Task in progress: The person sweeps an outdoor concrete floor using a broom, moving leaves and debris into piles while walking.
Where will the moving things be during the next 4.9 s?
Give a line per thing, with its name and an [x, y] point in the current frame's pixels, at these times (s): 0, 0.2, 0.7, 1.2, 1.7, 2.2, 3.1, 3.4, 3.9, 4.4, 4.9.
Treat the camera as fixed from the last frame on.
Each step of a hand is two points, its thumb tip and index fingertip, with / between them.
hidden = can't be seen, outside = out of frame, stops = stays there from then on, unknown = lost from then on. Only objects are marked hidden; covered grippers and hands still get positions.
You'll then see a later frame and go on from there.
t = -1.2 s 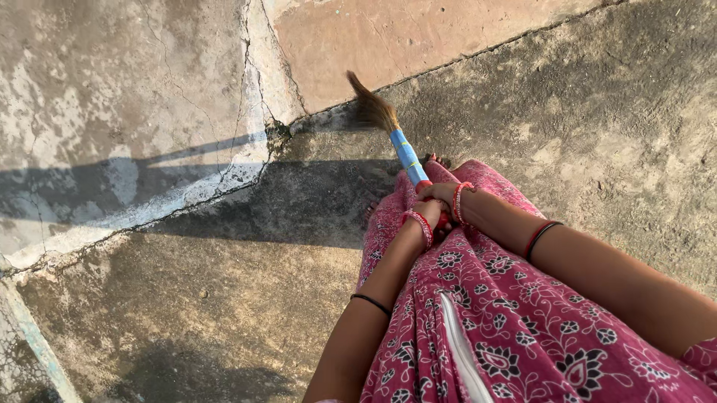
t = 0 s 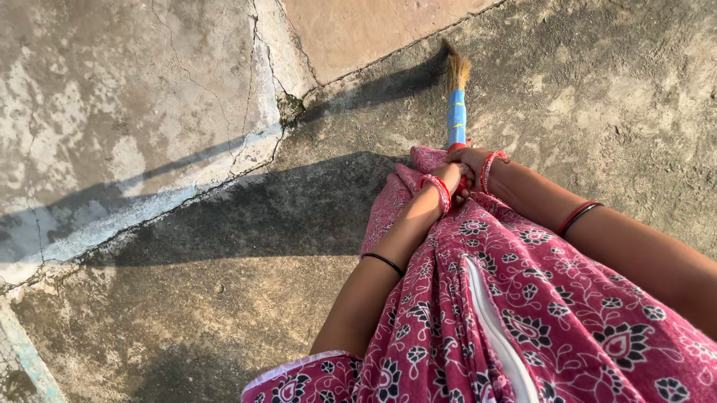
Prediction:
grass broom with blue and red handle: [456, 110] [444, 94] [480, 153] [509, 121] [478, 148] [447, 54] [573, 94] [632, 83] [478, 114] [594, 133] [536, 161]
left hand: [466, 169]/[469, 176] [461, 180]/[463, 185] [522, 214]/[529, 222] [500, 181]/[524, 184] [509, 157]/[517, 170] [454, 128]/[460, 134] [587, 138]/[586, 151] [579, 135]/[574, 146] [527, 162]/[520, 179] [546, 195]/[548, 217] [561, 206]/[552, 211]
right hand: [447, 157]/[450, 167] [439, 164]/[441, 170] [499, 205]/[501, 213] [499, 181]/[503, 185] [500, 164]/[495, 175] [453, 136]/[448, 138] [579, 137]/[559, 150] [567, 150]/[552, 159] [521, 169]/[509, 177] [552, 201]/[547, 213] [565, 217]/[559, 230]

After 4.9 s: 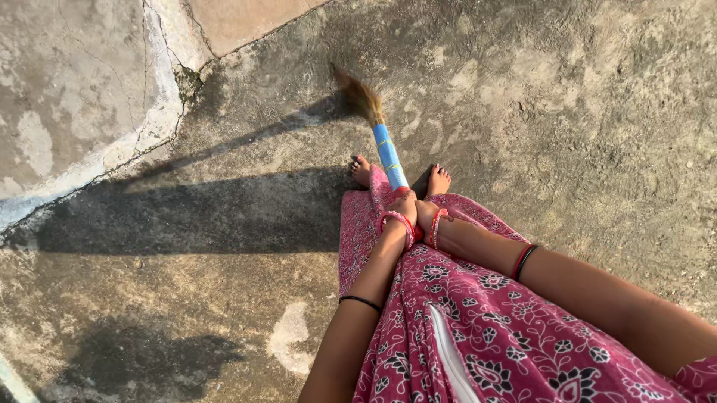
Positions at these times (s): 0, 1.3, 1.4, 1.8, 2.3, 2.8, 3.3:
grass broom with blue and red handle: [384, 142] [479, 186] [491, 187] [437, 200] [495, 334] [423, 344] [454, 393]
left hand: [417, 188]/[416, 192] [459, 207]/[452, 227] [451, 214]/[443, 234] [419, 256]/[413, 265] [432, 342]/[429, 332] [390, 382]/[366, 394] [410, 357]/[398, 345]
right hand: [395, 200]/[391, 212] [445, 206]/[436, 213] [447, 214]/[438, 221] [408, 252]/[398, 253] [429, 340]/[424, 339] [374, 368]/[372, 357] [417, 344]/[420, 337]

